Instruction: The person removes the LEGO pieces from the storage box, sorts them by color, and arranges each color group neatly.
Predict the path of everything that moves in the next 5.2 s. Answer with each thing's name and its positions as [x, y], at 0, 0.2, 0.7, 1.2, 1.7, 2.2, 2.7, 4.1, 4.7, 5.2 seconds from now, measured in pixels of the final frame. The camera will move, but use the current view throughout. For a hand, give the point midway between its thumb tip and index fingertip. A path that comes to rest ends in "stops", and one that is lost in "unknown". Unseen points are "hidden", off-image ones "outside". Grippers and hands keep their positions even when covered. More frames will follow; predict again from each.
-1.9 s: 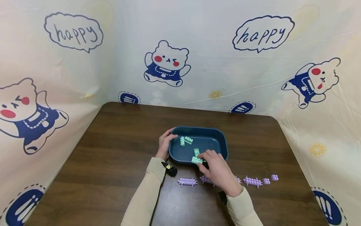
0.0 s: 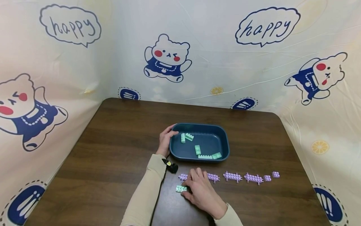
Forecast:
long mint green LEGO brick: [205, 157] [205, 157] [205, 157] [205, 157] [202, 154] [203, 150] [204, 149] [204, 175] [204, 184] [202, 186]
right hand: [176, 192] [176, 192] [201, 153] [205, 156] [201, 156] [201, 153] [202, 153] [200, 179] [201, 187] [200, 189]

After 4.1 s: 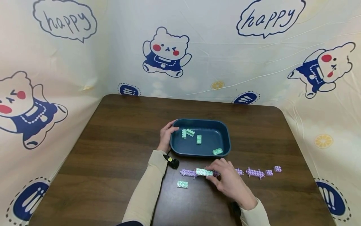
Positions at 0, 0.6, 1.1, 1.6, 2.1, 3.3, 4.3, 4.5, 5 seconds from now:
long mint green LEGO brick: [204, 172] [204, 180] [203, 182] stops
right hand: [201, 175] [202, 183] [200, 185] [200, 185] [201, 186] [189, 141] [193, 144] [194, 144] [196, 142]

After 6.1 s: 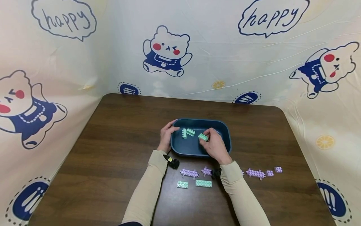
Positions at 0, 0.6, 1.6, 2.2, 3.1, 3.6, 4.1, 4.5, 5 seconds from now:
short mint green LEGO brick: [203, 137] [204, 136] [206, 141] [215, 155] [223, 172] [223, 179] [226, 179] [229, 183] [229, 182]
right hand: [197, 138] [196, 137] [200, 144] [209, 158] [217, 175] [217, 182] [220, 183] [223, 186] [223, 186]

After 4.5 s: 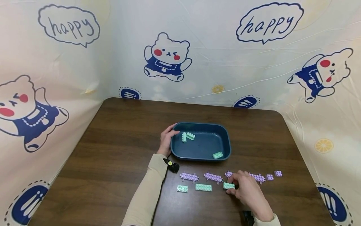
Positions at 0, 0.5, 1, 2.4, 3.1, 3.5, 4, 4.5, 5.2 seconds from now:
short mint green LEGO brick: [218, 155] [218, 155] [218, 155] [217, 155] [215, 152] [214, 151] [213, 151] [214, 147] [215, 146]
right hand: [223, 189] [223, 189] [223, 189] [211, 153] [209, 153] [208, 152] [208, 153] [208, 150] [207, 149]

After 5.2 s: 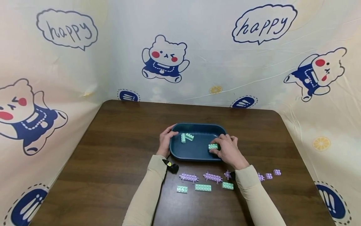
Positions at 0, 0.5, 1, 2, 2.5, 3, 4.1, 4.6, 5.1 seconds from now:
short mint green LEGO brick: [213, 146] [214, 146] [215, 147] [229, 156] [239, 165] [241, 173] [244, 186] stops
right hand: [206, 149] [206, 149] [208, 149] [221, 158] [230, 167] [233, 175] [237, 190] [237, 192] [236, 192]

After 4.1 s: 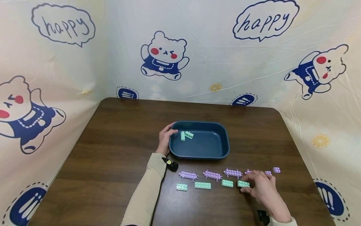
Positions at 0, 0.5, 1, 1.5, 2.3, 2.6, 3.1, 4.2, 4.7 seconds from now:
short mint green LEGO brick: [189, 135] [189, 135] [189, 135] [189, 135] [189, 135] [189, 135] [188, 135] [191, 142] [196, 142]
right hand: [237, 188] [236, 190] [235, 190] [235, 189] [213, 149] [189, 141] [183, 139] [186, 142] [190, 143]

